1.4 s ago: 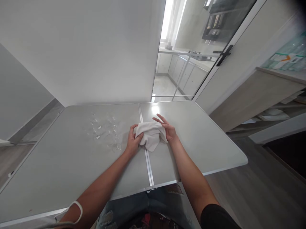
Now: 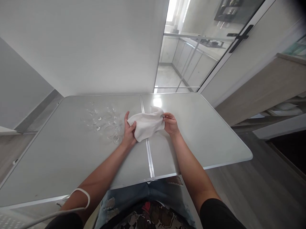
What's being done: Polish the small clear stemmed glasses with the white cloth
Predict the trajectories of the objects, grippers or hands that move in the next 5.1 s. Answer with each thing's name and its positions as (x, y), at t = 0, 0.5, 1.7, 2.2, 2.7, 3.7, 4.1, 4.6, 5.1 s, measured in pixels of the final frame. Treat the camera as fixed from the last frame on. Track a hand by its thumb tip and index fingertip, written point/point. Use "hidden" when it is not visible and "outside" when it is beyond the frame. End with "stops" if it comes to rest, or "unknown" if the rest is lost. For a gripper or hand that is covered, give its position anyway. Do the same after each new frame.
white cloth: (147, 125) (145, 124) (157, 135) (155, 126) (153, 117) (153, 122) (150, 122) stops
small clear stemmed glass: (114, 134) (114, 134) (111, 138) (122, 130) (139, 124) (149, 126) stops
left hand: (136, 122)/(128, 112) (140, 123)/(125, 110) (119, 139)/(103, 133) (133, 129)/(123, 121) (145, 125)/(140, 116) (149, 129)/(150, 124) (150, 131)/(149, 125) (151, 132)/(151, 124) (148, 130)/(148, 131)
right hand: (163, 120)/(163, 114) (154, 121)/(155, 112) (156, 125)/(155, 125) unknown

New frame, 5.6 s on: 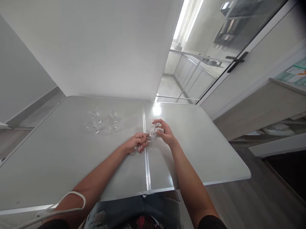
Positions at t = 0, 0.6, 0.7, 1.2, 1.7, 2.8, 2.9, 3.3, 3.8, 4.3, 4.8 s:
white cloth: (156, 131) (159, 120) (161, 118) (156, 127) (156, 131) (152, 130) (146, 132) (143, 134) (145, 134) (148, 134) (147, 137)
small clear stemmed glass: (150, 136) (152, 128) (151, 126) (149, 132) (149, 127) (147, 128) (144, 128) (141, 128) (142, 127) (139, 128) (139, 128)
left hand: (148, 137)/(149, 141) (148, 134)/(150, 128) (147, 132)/(147, 127) (147, 137)/(150, 133) (146, 132)/(141, 131) (149, 135)/(143, 134) (148, 134)/(142, 132) (141, 133)/(144, 133) (140, 129)/(144, 133) (141, 128)/(137, 124) (138, 128)/(139, 121)
right hand: (157, 131)/(153, 124) (158, 124)/(161, 115) (161, 121)/(164, 114) (149, 136)/(149, 135) (161, 121)/(149, 120) (158, 122)/(147, 121) (151, 124)/(144, 121) (143, 128)/(139, 126) (144, 131)/(145, 129) (147, 133)/(147, 131) (143, 135)/(142, 129)

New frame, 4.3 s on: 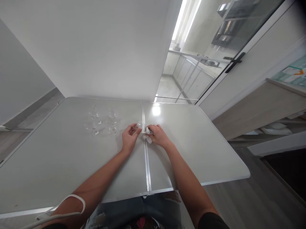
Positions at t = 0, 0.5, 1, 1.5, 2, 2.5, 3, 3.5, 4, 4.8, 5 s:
white cloth: (148, 135) (146, 137) (154, 128) (153, 135) (150, 134) (152, 132) (172, 131) (174, 139) (154, 133) (145, 132) (144, 137)
small clear stemmed glass: (139, 128) (139, 129) (140, 127) (141, 129) (140, 130) (147, 128) (173, 121) stops
small clear stemmed glass: (113, 129) (113, 129) (113, 129) (113, 129) (113, 129) (113, 129) (113, 129) (106, 134) (137, 133) (141, 135) (141, 138)
left hand: (140, 129)/(137, 124) (138, 129)/(139, 122) (135, 127)/(136, 121) (141, 132)/(138, 123) (141, 132)/(137, 122) (147, 135)/(142, 124) (146, 138)/(145, 137) (113, 136)/(103, 129) (140, 138)/(136, 128) (140, 142)/(139, 133) (142, 143)/(142, 135)
right hand: (147, 134)/(147, 131) (143, 135)/(142, 130) (160, 119)/(155, 121) (150, 130)/(150, 126) (147, 135)/(145, 129) (151, 131)/(149, 130) (171, 123)/(172, 122) (169, 133)/(171, 133) (158, 122)/(159, 124) (145, 136)/(143, 123) (144, 135)/(139, 124)

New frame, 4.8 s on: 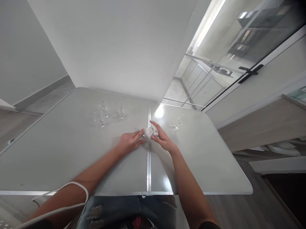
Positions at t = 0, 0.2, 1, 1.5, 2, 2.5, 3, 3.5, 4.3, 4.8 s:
white cloth: (152, 132) (150, 137) (150, 136) (150, 138) (153, 137) (154, 134) (167, 121) (151, 134) (151, 132) (141, 132)
small clear stemmed glass: (146, 134) (147, 138) (147, 138) (146, 139) (148, 141) (149, 135) (147, 132) (149, 139) (146, 135) (139, 130)
left hand: (144, 141)/(145, 132) (146, 143)/(147, 134) (148, 142)/(147, 135) (149, 142)/(146, 145) (148, 137)/(147, 147) (148, 141)/(146, 131) (143, 137)/(145, 128) (144, 141)/(143, 140) (144, 141)/(145, 144) (141, 136)/(139, 141)
right hand: (152, 136)/(150, 122) (151, 135)/(147, 123) (152, 129)/(148, 126) (152, 130)/(147, 128) (157, 128)/(151, 128) (160, 124)/(155, 123) (173, 122)/(170, 117) (159, 127)/(150, 129) (148, 134)/(146, 130) (145, 132)/(139, 130)

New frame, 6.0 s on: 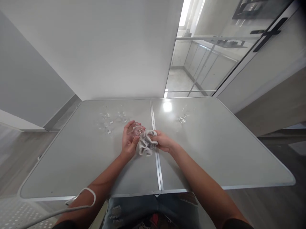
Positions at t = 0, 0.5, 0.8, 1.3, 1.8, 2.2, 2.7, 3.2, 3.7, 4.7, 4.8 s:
white cloth: (147, 143) (152, 149) (147, 134) (156, 132) (183, 134) (200, 135) (197, 132) (200, 127) (197, 130) (158, 128) (155, 135)
small clear stemmed glass: (137, 131) (145, 143) (145, 143) (138, 135) (182, 122) (207, 114) (201, 115) (201, 114) (200, 116) (197, 115) (197, 115)
small clear stemmed glass: (123, 115) (123, 115) (123, 115) (123, 115) (123, 115) (123, 115) (123, 115) (123, 115) (126, 115) (149, 133) (152, 137)
left hand: (138, 135)/(134, 122) (150, 150)/(144, 136) (151, 150)/(146, 138) (147, 142)/(135, 127) (148, 137)/(137, 126) (142, 130)/(142, 130) (131, 128)/(131, 124) (132, 126)/(121, 119) (131, 115)/(125, 113) (150, 138)/(150, 133) (150, 140)/(151, 135)
right hand: (146, 135)/(146, 137) (146, 138)/(149, 138) (146, 138)/(147, 136) (153, 136)/(148, 128) unknown

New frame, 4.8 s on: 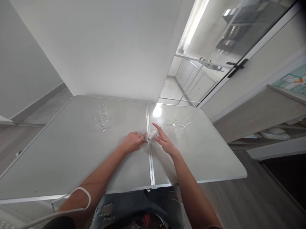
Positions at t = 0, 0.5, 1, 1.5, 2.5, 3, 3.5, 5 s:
white cloth: (153, 135) (155, 133) (158, 139) (171, 125) (154, 127) (143, 127) (143, 149) (142, 139)
small clear stemmed glass: (149, 137) (152, 135) (155, 141) (152, 130) (151, 128) (140, 129) (141, 133) (132, 128)
left hand: (146, 140)/(146, 136) (149, 140)/(146, 145) (152, 141)/(153, 152) (148, 135)/(144, 143) (148, 134)/(147, 142) (137, 129)/(146, 128) (144, 132)/(144, 128) (136, 128)/(133, 121)
right hand: (155, 135)/(154, 124) (158, 131)/(153, 126) (161, 130)/(153, 129) (177, 123)/(172, 121) (159, 118)/(152, 121) (143, 133)/(144, 127) (140, 141)/(140, 148) (145, 135)/(141, 138)

